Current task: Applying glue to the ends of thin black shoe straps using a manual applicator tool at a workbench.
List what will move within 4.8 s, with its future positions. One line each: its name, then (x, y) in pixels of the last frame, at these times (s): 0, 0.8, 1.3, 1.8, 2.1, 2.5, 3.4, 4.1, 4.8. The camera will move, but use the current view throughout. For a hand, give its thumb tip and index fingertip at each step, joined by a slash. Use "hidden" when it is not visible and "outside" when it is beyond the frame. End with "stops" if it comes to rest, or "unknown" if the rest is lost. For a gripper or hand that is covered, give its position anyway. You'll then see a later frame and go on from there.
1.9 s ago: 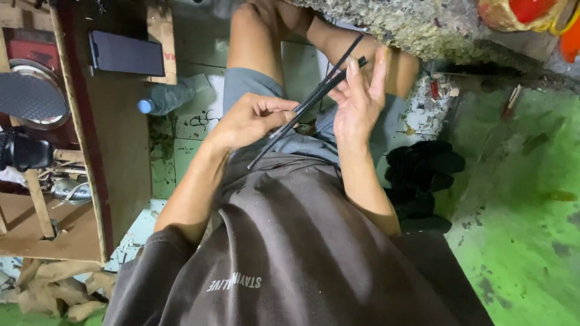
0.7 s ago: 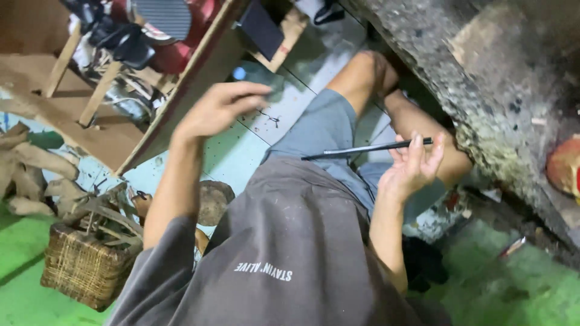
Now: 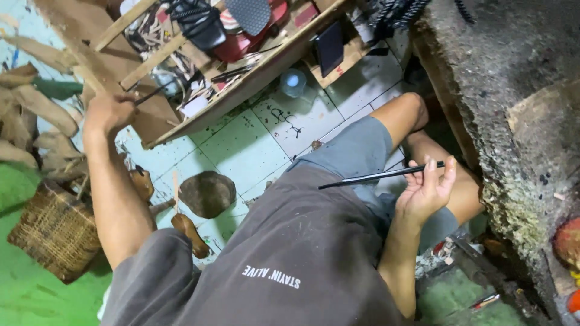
bundle of thin black straps: (382, 176) (377, 177) (381, 193) (389, 189) (372, 174) (382, 182) (490, 209) (493, 234) (534, 263)
single thin black strap: (156, 91) (192, 92) (192, 92) (195, 90) (225, 108) (396, 130) (443, 193) (451, 209) (440, 208)
left hand: (129, 109)/(142, 97) (184, 76)/(185, 77) (191, 57)/(179, 67) (175, 71)/(178, 73) (227, 115)/(227, 107) (368, 174)/(370, 170) (480, 200)/(476, 191) (506, 227)/(501, 228) (459, 229)/(461, 227)
right hand: (433, 163)/(450, 160) (417, 160)/(432, 159) (427, 186)/(439, 185) (431, 177)/(446, 177) (425, 148)/(450, 142) (426, 151)/(440, 133) (532, 198)/(566, 199) (535, 221)/(567, 219) outside

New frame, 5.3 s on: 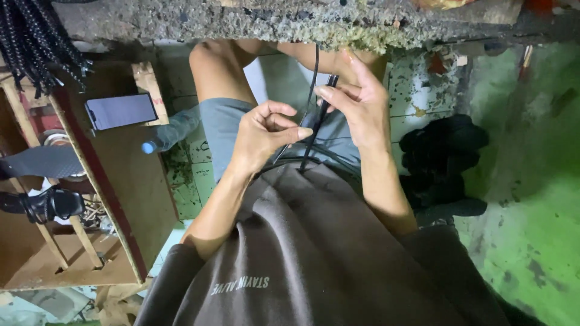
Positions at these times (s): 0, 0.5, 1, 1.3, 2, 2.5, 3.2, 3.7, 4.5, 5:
bundle of thin black straps: (319, 122) (320, 128) (306, 160) (311, 136) (302, 117) (302, 117) (298, 122) (304, 116) (302, 127) (304, 134)
single thin black strap: (307, 104) (313, 102) (281, 141) (301, 99) (292, 107) (296, 116) hidden hidden hidden hidden
left hand: (306, 132)/(292, 115) (309, 136)/(297, 121) (267, 143)/(275, 109) (214, 77)/(203, 56) (294, 92)/(292, 69) (301, 102)/(299, 76) (312, 117)/(310, 107) (305, 121)/(306, 110) (309, 111)/(319, 107) (325, 110)/(329, 108)
right hand: (321, 90)/(345, 49) (323, 103)/(356, 61) (291, 147)/(285, 96) (305, 107)/(331, 55) (307, 83)/(340, 26) (306, 80)/(332, 33) (317, 69)/(344, 37) (316, 73)/(341, 38) (310, 90)/(333, 43) (315, 84)/(353, 34)

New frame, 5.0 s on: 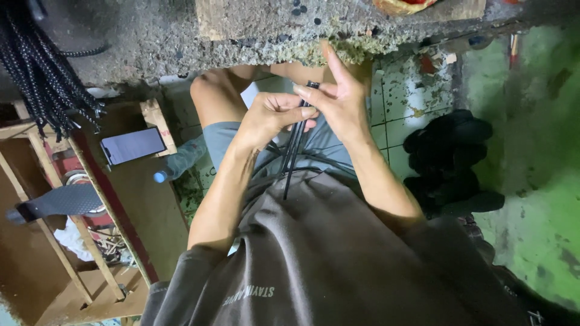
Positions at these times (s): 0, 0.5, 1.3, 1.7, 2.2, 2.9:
bundle of thin black straps: (296, 138) (277, 136) (272, 153) (272, 159) (272, 147) (279, 101)
left hand: (312, 112)/(316, 110) (292, 105)/(296, 87) (295, 121)/(302, 101) (293, 121)/(297, 103) (289, 122)/(295, 106) (266, 65)/(269, 59)
right hand: (300, 91)/(329, 42) outside (329, 86)/(309, 91) (328, 79)/(301, 82) (325, 63)/(305, 61) (278, 126)/(297, 75)

